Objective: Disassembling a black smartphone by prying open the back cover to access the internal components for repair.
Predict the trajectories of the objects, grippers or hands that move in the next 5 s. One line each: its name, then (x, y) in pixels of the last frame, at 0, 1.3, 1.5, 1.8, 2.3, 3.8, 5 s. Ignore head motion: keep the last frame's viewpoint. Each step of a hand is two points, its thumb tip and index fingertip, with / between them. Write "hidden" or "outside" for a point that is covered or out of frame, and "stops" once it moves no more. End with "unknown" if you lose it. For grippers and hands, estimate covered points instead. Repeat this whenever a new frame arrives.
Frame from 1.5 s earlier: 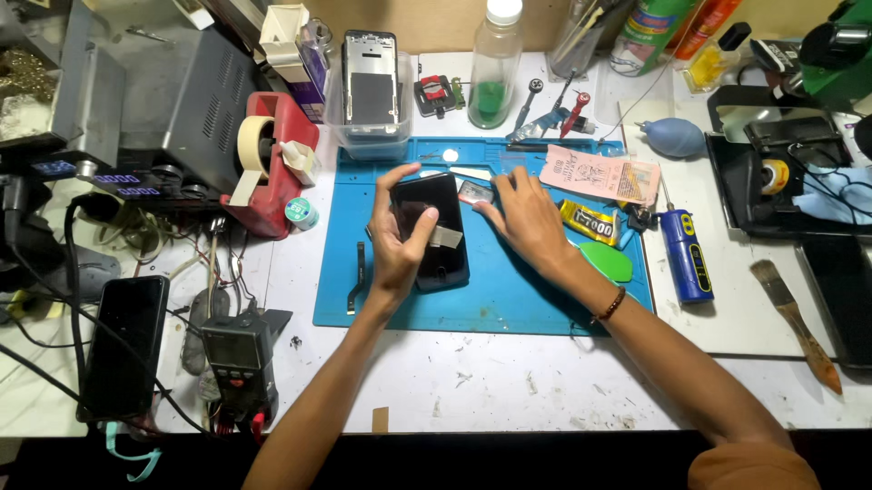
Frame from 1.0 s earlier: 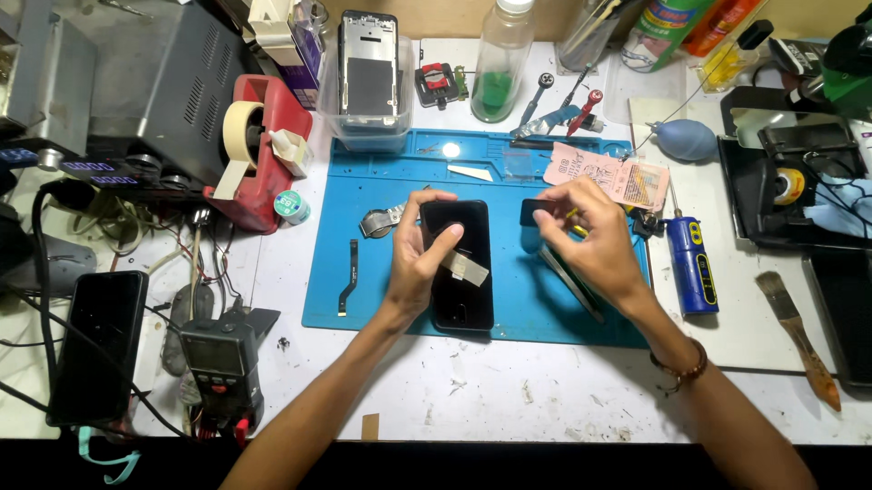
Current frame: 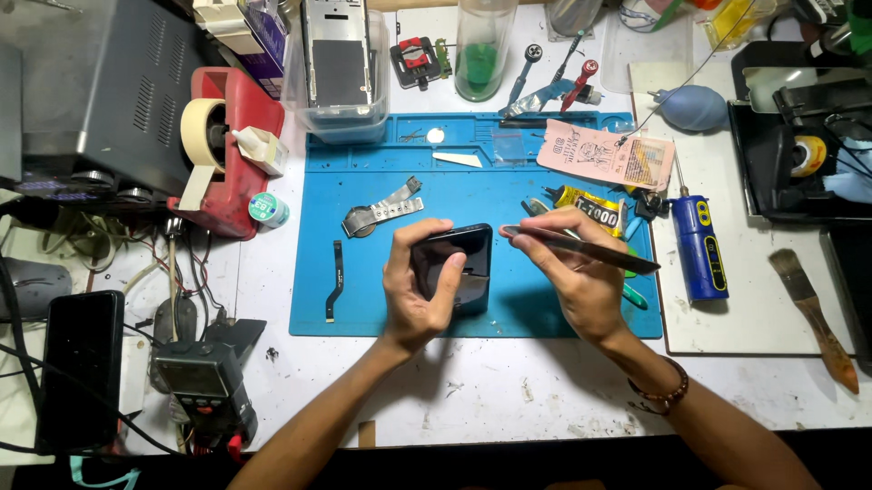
thin metal pry blade with gray and orange handle: (583, 248) (579, 264) (580, 260) (577, 258) (584, 259) (559, 265) (484, 179)
left hand: (460, 256)/(449, 224) (472, 264)/(461, 244) (476, 266)/(465, 247) (478, 270)/(467, 249) (480, 278)/(471, 257) (502, 276)/(455, 223) (420, 245)/(422, 205)
right hand: (513, 240)/(520, 219) (502, 249)/(506, 241) (508, 249)/(509, 242) (510, 254)/(512, 246) (506, 258)/(502, 258) (509, 270)/(508, 259) (504, 252)/(518, 211)

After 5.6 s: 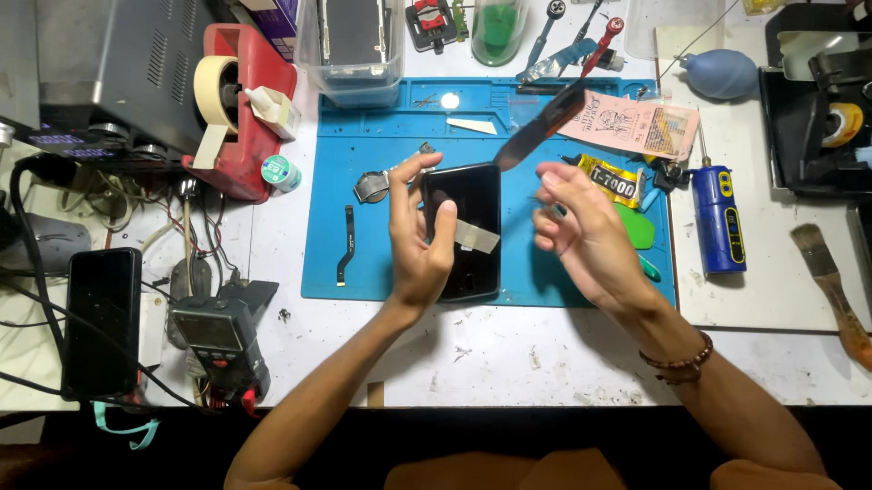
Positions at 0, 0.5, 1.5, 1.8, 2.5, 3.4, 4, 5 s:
black smartphone: (465, 233) (484, 227) (476, 225) (483, 227) (488, 244) (491, 232) stops
thin metal pry blade with gray and orange handle: (540, 128) (606, 185) (592, 222) (601, 182) (576, 178) (487, 162) (479, 181) (476, 182)
green plastic pry pick: (634, 227) (634, 227) (634, 227) (634, 227) (634, 227) (654, 198) (583, 210) (563, 239)
left hand: (445, 203)/(438, 158) (472, 214)/(473, 178) (511, 229)/(475, 185) (513, 229)/(478, 188) (526, 208)/(521, 205) (504, 207)/(514, 196) stops
right hand: (550, 179)/(541, 160) (525, 205)/(531, 199) (520, 207)/(518, 201) (525, 207)/(523, 180) (583, 222)/(575, 207) (637, 205)/(640, 192) (559, 222)/(557, 199) (534, 229)/(555, 226)

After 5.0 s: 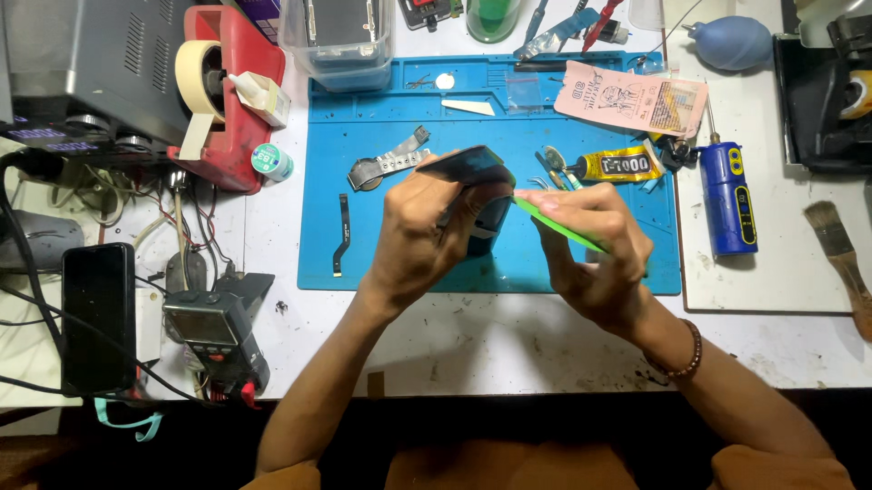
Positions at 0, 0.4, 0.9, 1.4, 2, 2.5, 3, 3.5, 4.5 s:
black smartphone: (485, 222) (486, 224) (486, 244) (494, 238) (491, 233) (492, 229) (487, 229) (490, 189) (478, 235)
thin metal pry blade with gray and orange handle: (467, 166) (464, 182) (458, 245) (459, 241) (457, 225) (454, 221) (441, 216) (437, 136) (446, 158)
green plastic pry pick: (560, 225) (549, 229) (571, 220) (575, 220) (572, 199) (569, 204) (555, 211) (578, 167) (555, 178)
left hand: (495, 193)/(504, 179) (498, 191)/(508, 195) (503, 203)/(509, 212) (514, 205)/(512, 212) (499, 187)/(512, 205) (490, 184)/(515, 207) (492, 181)/(512, 200) (448, 178)/(423, 201) (456, 169)/(531, 228)
right hand: (530, 214)/(551, 211) (519, 223)/(522, 221) (548, 208)/(557, 212) (559, 214)/(566, 214) (560, 199)/(554, 195) (546, 206)/(545, 203) (528, 211)/(524, 210) (562, 171)/(562, 162) (543, 187)/(536, 167)

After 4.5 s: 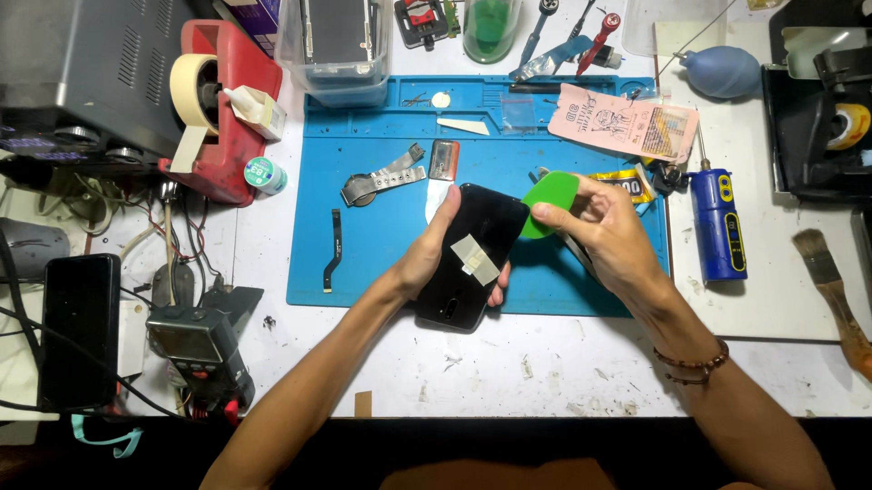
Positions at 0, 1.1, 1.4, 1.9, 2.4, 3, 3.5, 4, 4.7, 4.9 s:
black smartphone: (471, 259) (479, 272) (479, 274) (481, 272) (437, 191) (400, 204) (402, 212) (419, 220) (416, 205) (409, 207)
green plastic pry pick: (549, 204) (536, 203) (532, 199) (538, 195) (539, 207) (491, 238) (496, 235) (497, 244) (513, 224) (511, 222)
left hand: (450, 192)/(524, 252) (501, 200)/(504, 303) (508, 204)/(508, 302) (489, 188)/(526, 287) (395, 159)/(436, 150) (296, 160)/(374, 119) (306, 170)/(394, 159) (354, 163)/(440, 175) (341, 150)/(375, 124) (330, 148)/(366, 121)
right hand: (537, 212)/(531, 192) (517, 213)/(514, 196) (511, 206)/(511, 196) (521, 206)/(507, 197) (535, 194)/(524, 181) (479, 239)/(479, 225) (487, 233)/(490, 217) (482, 250)/(483, 230) (512, 217)/(505, 205) (511, 214)/(509, 202)

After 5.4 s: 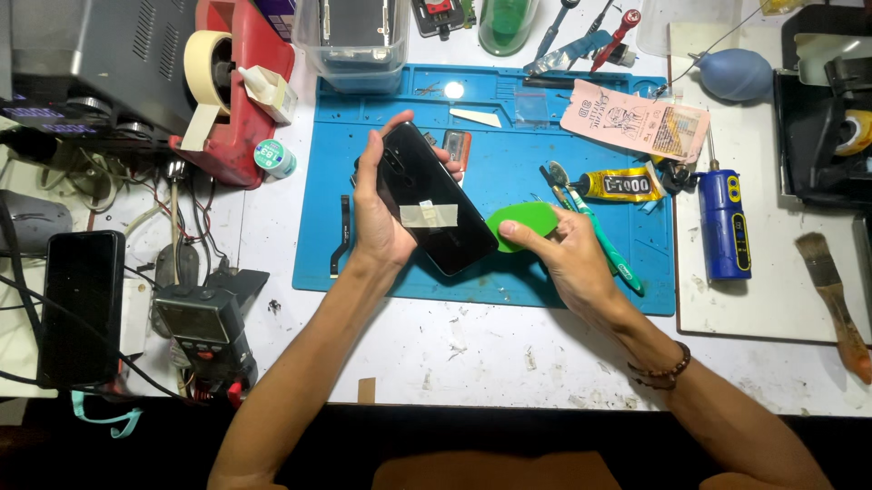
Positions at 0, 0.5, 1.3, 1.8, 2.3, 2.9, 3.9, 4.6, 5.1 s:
black smartphone: (431, 200) (460, 224) (490, 253) (493, 263) (480, 271) (491, 297) (486, 308) (488, 306) (500, 169)
green plastic pry pick: (522, 225) (526, 224) (545, 206) (552, 198) (550, 200) (536, 204) (525, 207) (530, 204) (623, 156)
left hand: (368, 131)/(405, 110) (423, 152)/(458, 140) (476, 179)/(512, 172) (496, 193)/(529, 185) (439, 173)/(526, 226) (470, 182)/(546, 282) (544, 284)/(541, 297) (540, 241)/(557, 278) (399, 132)/(478, 131)
right hand: (497, 232)/(497, 217) (502, 220)/(505, 208) (528, 196)/(524, 191) (537, 188)/(535, 184) (527, 193)/(526, 187) (516, 206)/(517, 209) (503, 217)/(500, 212) (524, 228)/(508, 219) (600, 153)/(599, 142)

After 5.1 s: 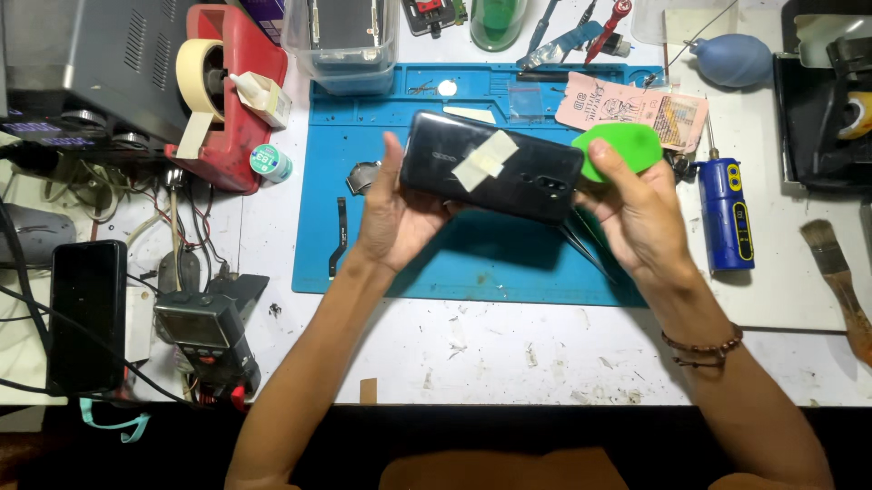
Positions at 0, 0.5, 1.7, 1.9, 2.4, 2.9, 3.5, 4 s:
black smartphone: (490, 167) (416, 193) (440, 214) (450, 223) (488, 254) (479, 253) (475, 259) (470, 251)
green plastic pry pick: (617, 150) (519, 222) (516, 223) (520, 224) (547, 190) (543, 194) (520, 210) (528, 229)
left hand: (387, 134)/(468, 130) (372, 136)/(379, 107) (413, 158)/(426, 131) (430, 164)/(446, 138) (485, 197)/(501, 167) (421, 166)/(521, 180) (441, 169)/(520, 187) (459, 210)/(527, 184)
right hand: (594, 147)/(593, 137) (500, 220)/(496, 211) (492, 222)/(490, 211) (493, 219)/(491, 210) (520, 190)/(517, 178) (509, 196)/(508, 196) (493, 238)/(493, 213) (538, 230)/(504, 224)

